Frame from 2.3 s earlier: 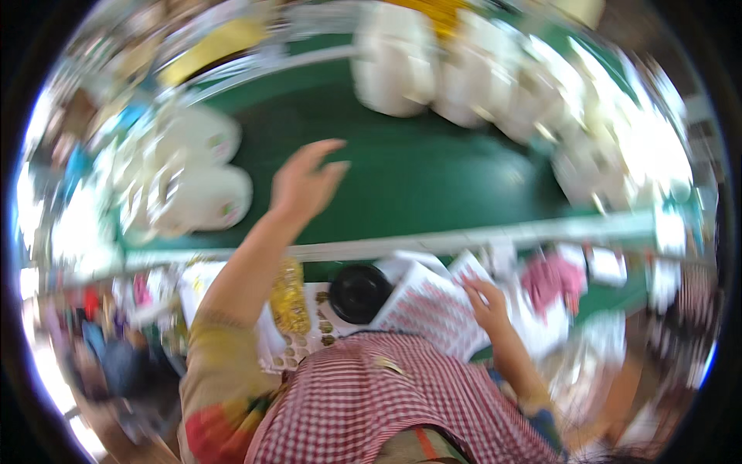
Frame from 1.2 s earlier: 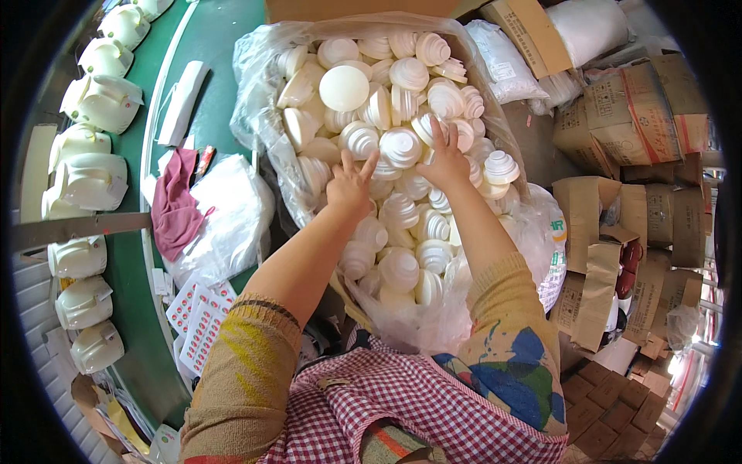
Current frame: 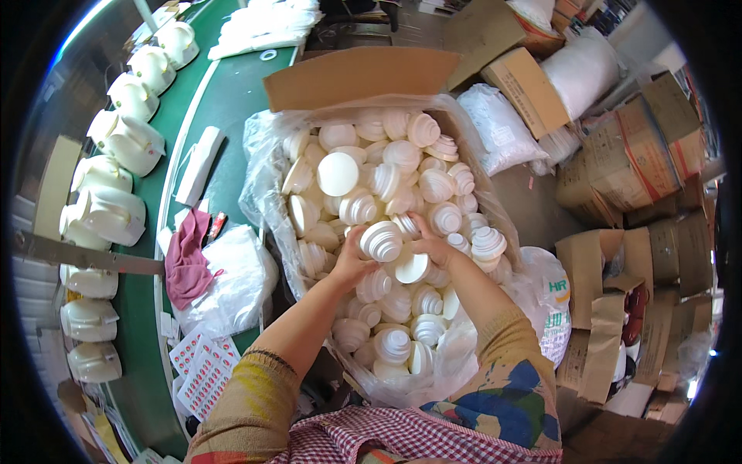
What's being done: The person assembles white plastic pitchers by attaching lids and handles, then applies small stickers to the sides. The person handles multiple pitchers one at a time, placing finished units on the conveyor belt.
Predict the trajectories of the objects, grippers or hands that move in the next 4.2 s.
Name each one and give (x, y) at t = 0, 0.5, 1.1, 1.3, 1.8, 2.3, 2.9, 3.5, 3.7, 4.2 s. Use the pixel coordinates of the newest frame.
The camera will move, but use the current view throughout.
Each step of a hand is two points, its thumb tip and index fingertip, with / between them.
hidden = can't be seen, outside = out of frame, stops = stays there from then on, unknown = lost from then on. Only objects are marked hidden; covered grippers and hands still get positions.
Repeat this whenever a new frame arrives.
bunch of white plastic lids: (388, 247) (403, 262) (235, 399) (214, 437) (205, 455) (205, 455) hidden hidden hidden hidden
left hand: (380, 266)/(367, 227) (399, 280)/(385, 238) (248, 409)/(211, 383) (229, 442)/(196, 427) outside outside (221, 456)/(201, 442) unknown
right hand: (411, 250)/(404, 215) (421, 277)/(420, 231) (257, 405)/(228, 359) (227, 437)/(198, 408) (164, 423)/(163, 422) outside (221, 434)/(203, 433) unknown

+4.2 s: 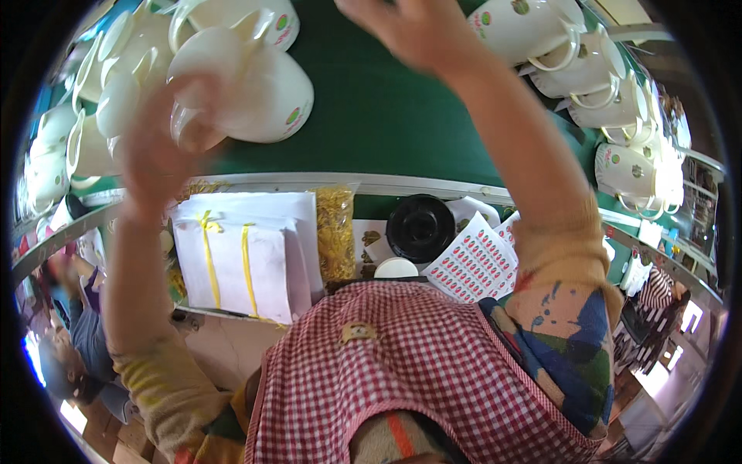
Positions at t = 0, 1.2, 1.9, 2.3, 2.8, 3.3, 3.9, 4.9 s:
white plastic pitcher: (249, 90) (249, 90) (259, 88) (424, 141) (474, 160) (473, 153) stops
left hand: (203, 115)/(210, 89) (96, 113)/(75, 123) (244, 105)/(235, 103) (418, 153)/(395, 156) (473, 168)/(457, 162) (473, 162)/(458, 154) (476, 159)/(462, 149) (482, 160)/(466, 151)
right hand: (337, 17)/outside (446, 256)/(443, 241) (440, 254)/(434, 238) (495, 189)/(534, 101) (536, 189)/(545, 132) (542, 190)/(536, 133) (535, 192)/(541, 115) (568, 160)/(565, 105)

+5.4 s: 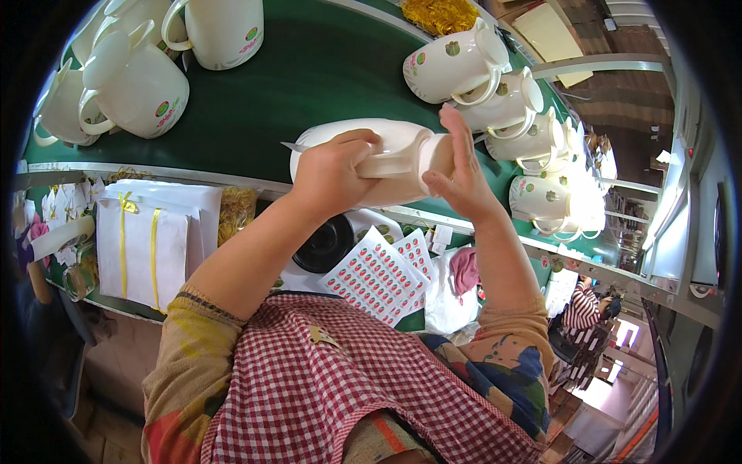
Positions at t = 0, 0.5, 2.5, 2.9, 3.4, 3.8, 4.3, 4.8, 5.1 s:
white plastic pitcher: (371, 162) (365, 159) (377, 180) (400, 165) (403, 168) (394, 91) (371, 92) stops
white plastic pitcher: (224, 30) (224, 30) (224, 30) (224, 30) (224, 30) (224, 30) (244, 15) (280, 53) (286, 69)
left hand: (376, 172)/(357, 165) (371, 169)/(354, 160) (409, 231)/(396, 218) (396, 193)/(382, 191) (412, 189)/(395, 187) (416, 135)/(409, 139) (222, 22)/(188, 1) (288, 53)/(267, 50) (308, 76)/(286, 68)
right hand: (415, 180)/(439, 114) (426, 189)/(424, 126) (417, 153)/(427, 121) (417, 153)/(428, 121) (428, 144)/(437, 119) (417, 87)/(416, 53) outside (318, 25)/outside (341, 57)/(322, 9)

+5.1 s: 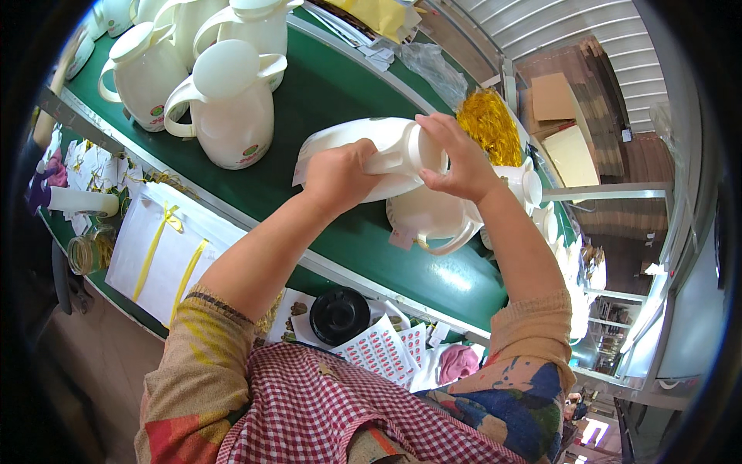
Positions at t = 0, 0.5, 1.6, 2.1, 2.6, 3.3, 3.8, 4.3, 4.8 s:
white plastic pitcher: (365, 159) (366, 156) (368, 166) (376, 149) (388, 161) stops
white plastic pitcher: (232, 108) (232, 108) (232, 108) (232, 108) (233, 118) (274, 149) (283, 144) (281, 162) (281, 160)
left hand: (385, 176)/(368, 161) (377, 168)/(361, 154) (363, 189)/(362, 187) (386, 182)/(384, 187) (205, 121)/(192, 107) (274, 149)/(249, 146) (280, 148)/(258, 143) (331, 195)/(304, 180) (317, 185)/(298, 192)
right hand: (421, 173)/(419, 121) (437, 125)/(446, 117) (392, 187)/(386, 145) (386, 134)/(399, 106) (222, 114)/(243, 42) (316, 149)/(297, 87) (324, 86)/(350, 51) (309, 97)/(319, 79) (314, 96)/(322, 84)

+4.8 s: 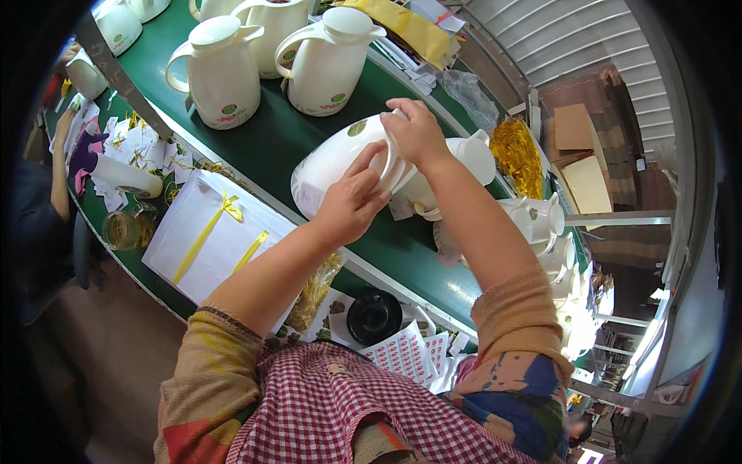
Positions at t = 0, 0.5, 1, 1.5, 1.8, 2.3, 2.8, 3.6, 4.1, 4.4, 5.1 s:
white plastic pitcher: (348, 168) (349, 169) (347, 155) (378, 150) stops
white plastic pitcher: (329, 64) (329, 64) (329, 64) (329, 64) (340, 69) (331, 76) (335, 76) (333, 79) (333, 82) (331, 82) (338, 85)
left hand: (383, 195)/(366, 199) (357, 175)/(342, 187) (375, 182)/(355, 182) (311, 74)/(291, 51) (322, 65)/(311, 57) (345, 84)/(323, 60) (350, 86)/(326, 60) (350, 89)/(326, 62) (352, 89)/(329, 65) (352, 89)/(328, 63) (359, 93)/(333, 66)
right hand: (383, 115)/(387, 105) (376, 139)/(381, 108) (360, 117)/(369, 95) (380, 71)/(391, 49) (342, 41)/(358, 12) (345, 59)/(343, 24) (357, 23)/(366, 16) (353, 55)/(353, 23) (358, 63)/(347, 32) (362, 65)/(346, 32) (364, 67)/(344, 33)

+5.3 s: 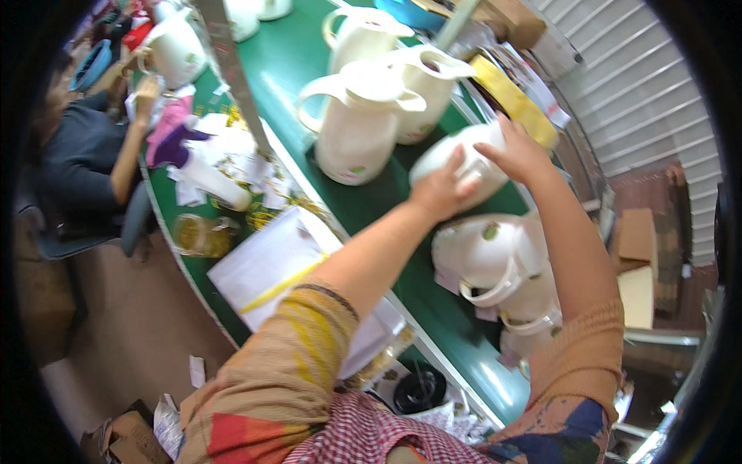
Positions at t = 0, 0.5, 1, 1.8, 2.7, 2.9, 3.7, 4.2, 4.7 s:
white plastic pitcher: (461, 168) (461, 172) (462, 172) (474, 170) (477, 181) (473, 180) (491, 202) (499, 206) (499, 206)
white plastic pitcher: (359, 125) (359, 125) (359, 125) (359, 125) (359, 125) (359, 125) (359, 125) (400, 178) (418, 237)
left hand: (475, 186)/(457, 147) (478, 188)/(459, 148) (477, 188)/(460, 147) (473, 187)/(454, 149) (473, 181)/(460, 146) (485, 200)/(468, 161) (440, 166)/(438, 127) (388, 177)/(382, 159) (428, 231)/(421, 202)
right hand: (484, 149)/(500, 113) (496, 171)/(482, 127) (490, 168)/(484, 126) (497, 148)/(509, 121) (481, 157)/(490, 126) (483, 145)/(502, 133) (505, 150)/(518, 134) (408, 165)/(432, 111) (466, 234)/(464, 180)

